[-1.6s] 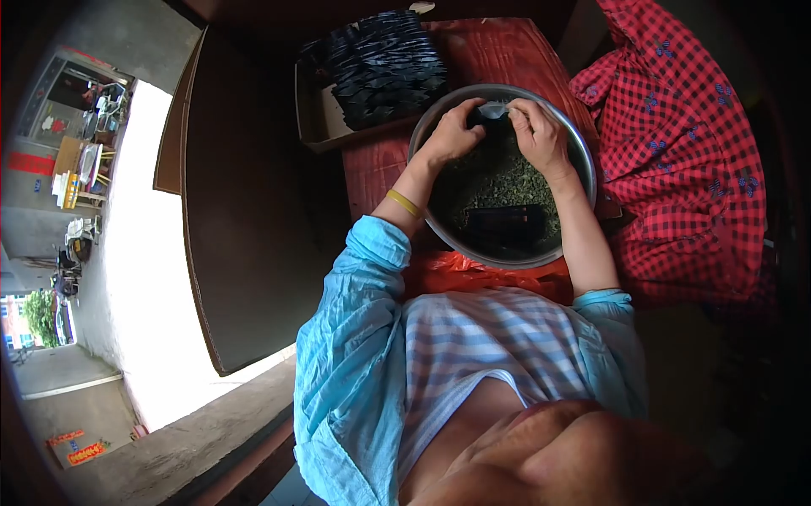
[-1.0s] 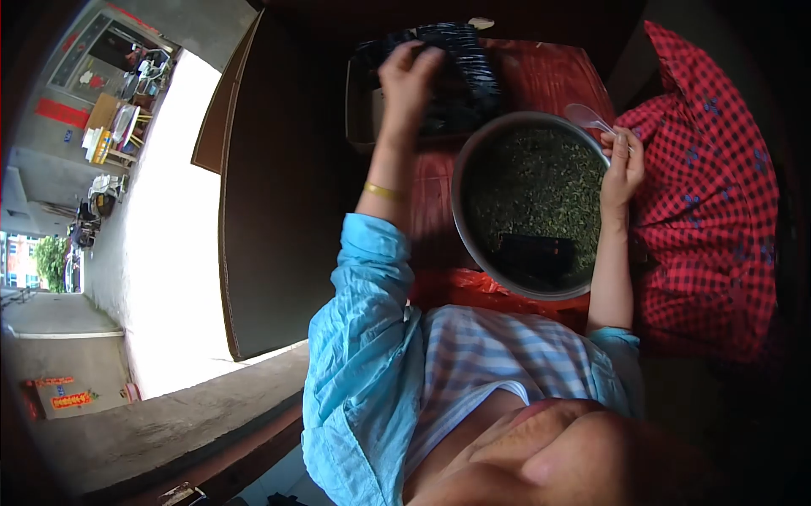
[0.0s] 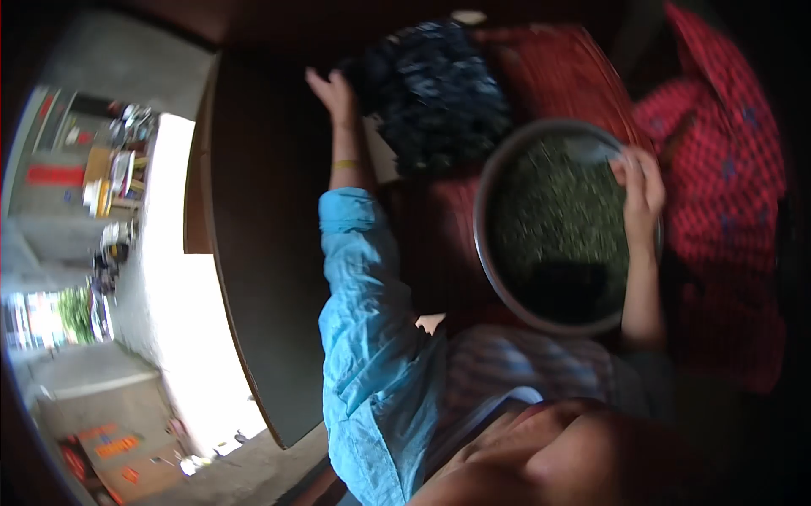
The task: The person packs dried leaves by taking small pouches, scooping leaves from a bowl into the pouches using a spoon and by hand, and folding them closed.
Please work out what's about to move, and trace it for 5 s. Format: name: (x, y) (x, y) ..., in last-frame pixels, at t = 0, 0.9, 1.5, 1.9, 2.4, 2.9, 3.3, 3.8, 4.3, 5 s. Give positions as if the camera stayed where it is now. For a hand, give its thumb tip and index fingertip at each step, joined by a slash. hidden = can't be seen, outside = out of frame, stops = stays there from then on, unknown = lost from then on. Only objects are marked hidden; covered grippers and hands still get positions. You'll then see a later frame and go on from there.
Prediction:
clear plastic spoon: (596, 152) (592, 289) hidden hidden hidden hidden (588, 199) (576, 220) (590, 214) (578, 166)
small dark pouch: hidden hidden hidden hidden hidden hidden (548, 301) (548, 318) (570, 248) (564, 191)
left hand: (339, 73)/(313, 69) (592, 146)/(591, 133) (587, 192)/(604, 181) (583, 255)/(580, 244) (575, 314)/(568, 293) (579, 322)/(584, 300) (575, 324)/(575, 299) (583, 335)/(577, 323) (587, 239)/(583, 241) (575, 207)/(569, 164)
right hand: (632, 158)/(622, 146) (547, 261)/(548, 235) (542, 252)/(538, 218) (606, 179)/(605, 143) (564, 193)/(547, 172) (581, 194)/(586, 201) (580, 186)/(581, 194) (570, 207)/(571, 215) (577, 191)/(571, 193) (577, 182)/(580, 183)

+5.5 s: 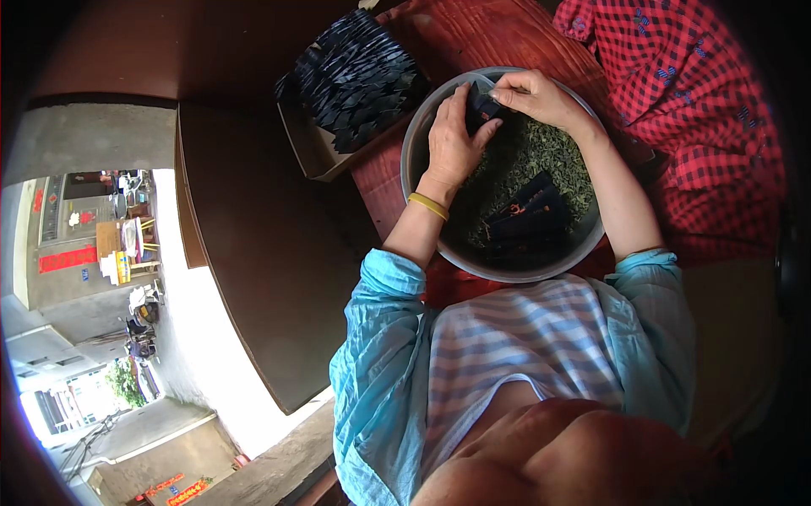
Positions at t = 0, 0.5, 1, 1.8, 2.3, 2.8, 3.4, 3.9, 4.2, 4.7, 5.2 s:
clear plastic spoon: (488, 87) (484, 82) (479, 90) hidden hidden (459, 144) (457, 168) (503, 81) (487, 92) (490, 109) (492, 122)
small dark pouch: (480, 111) (487, 108) (489, 118) (490, 126) (427, 103) (435, 104) (435, 105) (455, 107) (460, 112) (439, 102) (440, 102)
left hand: (497, 124)/(465, 83) (503, 127)/(474, 84) (507, 133)/(481, 90) (509, 143)/(497, 104) (443, 95)/(421, 89) (454, 98)/(429, 89) (455, 100)/(431, 90) (478, 110)/(446, 92) (486, 115)/(454, 94) (461, 99)/(428, 88) (462, 99)/(428, 88)
right hand: (491, 96)/(493, 100) (493, 94)/(495, 101) (495, 107)/(497, 108) (507, 121)/(493, 108) (494, 116)/(490, 119) (470, 129)/(466, 131) (474, 160)/(467, 159) (518, 62)/(512, 68) (501, 79)/(495, 74) (493, 120)/(489, 117) (494, 103)/(494, 109)

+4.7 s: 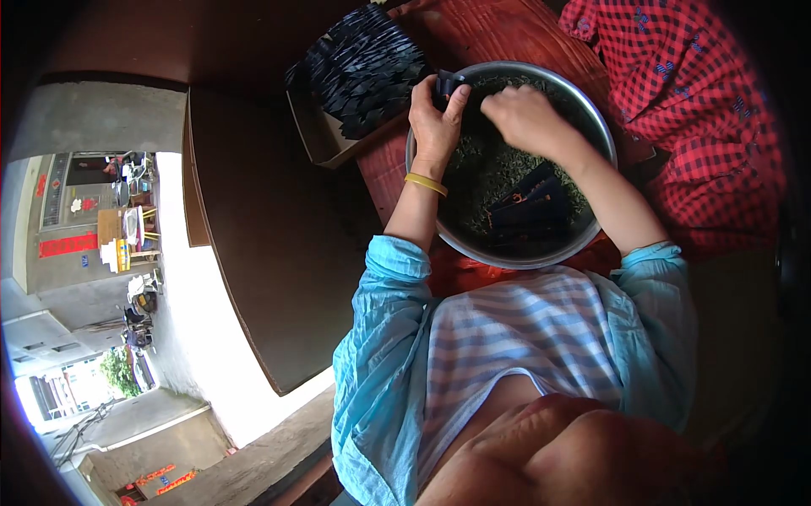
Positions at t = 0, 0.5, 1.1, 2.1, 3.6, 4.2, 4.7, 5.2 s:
clear plastic spoon: (495, 98) (498, 111) (483, 89) (494, 88) hidden hidden hidden (494, 136)
small dark pouch: (446, 91) (447, 92) (466, 100) (451, 96) (472, 110) (474, 116) (447, 101) (474, 112)
left hand: (467, 88)/(436, 77) (468, 88)/(436, 77) (487, 104)/(456, 84) (473, 93)/(434, 78) (499, 114)/(467, 87) (493, 127)/(459, 75) (455, 105)/(435, 65) (474, 117)/(452, 64)
right hand: (498, 110)/(494, 107) (499, 93)/(499, 100) (493, 85)/(488, 78) (500, 71)/(500, 69) (485, 101)/(486, 96) (482, 106)/(483, 101) (494, 124)/(497, 117) (479, 124)/(474, 104)

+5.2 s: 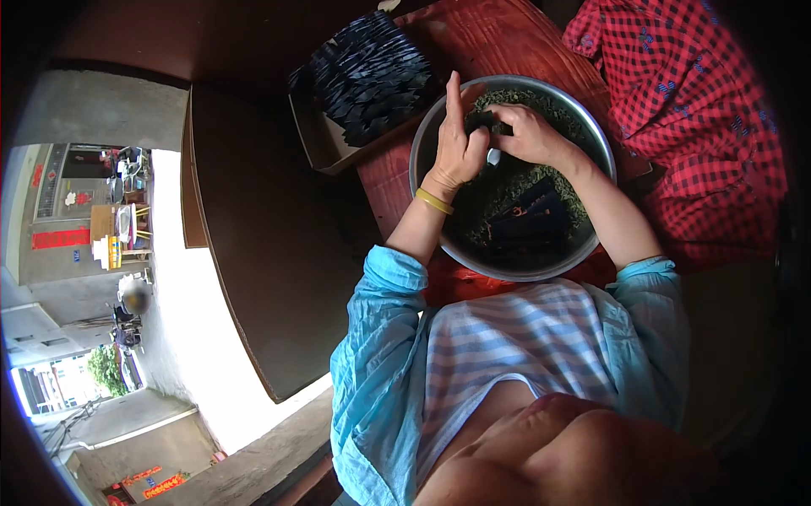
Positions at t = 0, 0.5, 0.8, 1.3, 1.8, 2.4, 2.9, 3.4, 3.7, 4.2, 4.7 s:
clear plastic spoon: (494, 149) (494, 149) (494, 149) (494, 149) (494, 149) (494, 149) (494, 149) (494, 149) (510, 141) (507, 57) (493, 80)
small dark pouch: (479, 124) (481, 115) (465, 106) (307, 100) (302, 91) (309, 88) hidden hidden hidden hidden hidden
small dark pouch: hidden hidden hidden hidden hidden hidden (532, 197) (547, 231) (515, 108) (505, 104) (495, 96)
left hand: (480, 129)/(461, 75) (479, 110)/(475, 100) (448, 97)/(446, 86) (289, 99)/(286, 92) (288, 93)/(284, 88) (296, 81)/(294, 86) (519, 169)/(514, 158) (537, 218)/(539, 209) (489, 93)/(491, 100) (485, 102)/(485, 97) (507, 107)/(479, 66)
right hand: (484, 136)/(479, 116) (494, 118)/(496, 103) (494, 111)/(497, 103) (507, 98)/(506, 97) (503, 101)/(505, 101) (502, 103)/(499, 100) (490, 125)/(483, 115) (475, 136)/(468, 118) (486, 117)/(480, 115) (507, 64)/(502, 63) (497, 93)/(508, 92)

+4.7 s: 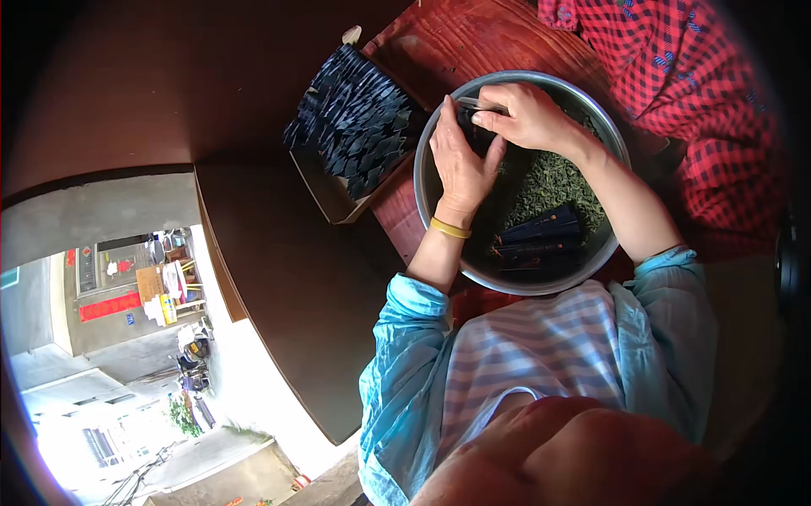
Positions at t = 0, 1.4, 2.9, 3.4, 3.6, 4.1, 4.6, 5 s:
clear plastic spoon: (471, 104) (501, 161) hidden (487, 103) (483, 171) (498, 133) (472, 123) (474, 116)
small dark pouch: (474, 129) (427, 126) (470, 143) (453, 133) (434, 133) (455, 135) (468, 141) (465, 141)
left hand: (493, 129)/(449, 98) (459, 118)/(425, 112) (489, 152)/(451, 125) (476, 144)/(440, 124) (460, 135)/(425, 122) (475, 143)/(437, 123) (488, 151)/(449, 122) (483, 149)/(446, 122)
right hand: (477, 120)/(490, 113) (489, 143)/(499, 140) (467, 130)/(470, 118) (488, 76)/(494, 78) (479, 154)/(489, 151) (482, 96)/(494, 109) (471, 109)/(478, 100) (478, 102)/(482, 93)

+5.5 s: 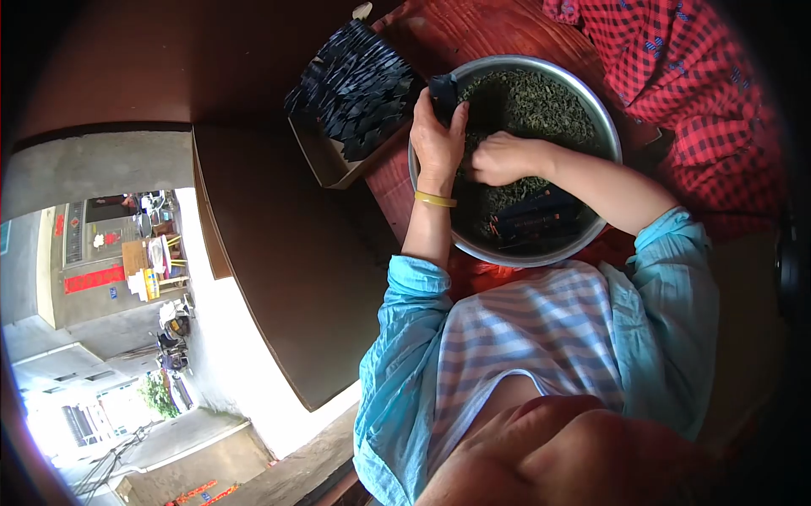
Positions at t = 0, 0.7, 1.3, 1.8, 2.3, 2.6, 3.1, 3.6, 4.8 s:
clear plastic spoon: (466, 167) (486, 71) (478, 77) (487, 74) (487, 137) (493, 149) stops
small dark pouch: (462, 106) (460, 105) (464, 108) (466, 107) (432, 107) (436, 104) (456, 98) (466, 98) (306, 111)
right hand: (479, 169)/(490, 166) (493, 42)/(494, 46) (479, 61)/(483, 57) (494, 43)/(496, 53) (477, 112)/(488, 110) (479, 118)/(474, 103) (473, 93)/(474, 84) (472, 99)/(468, 86) (477, 96)/(471, 96)

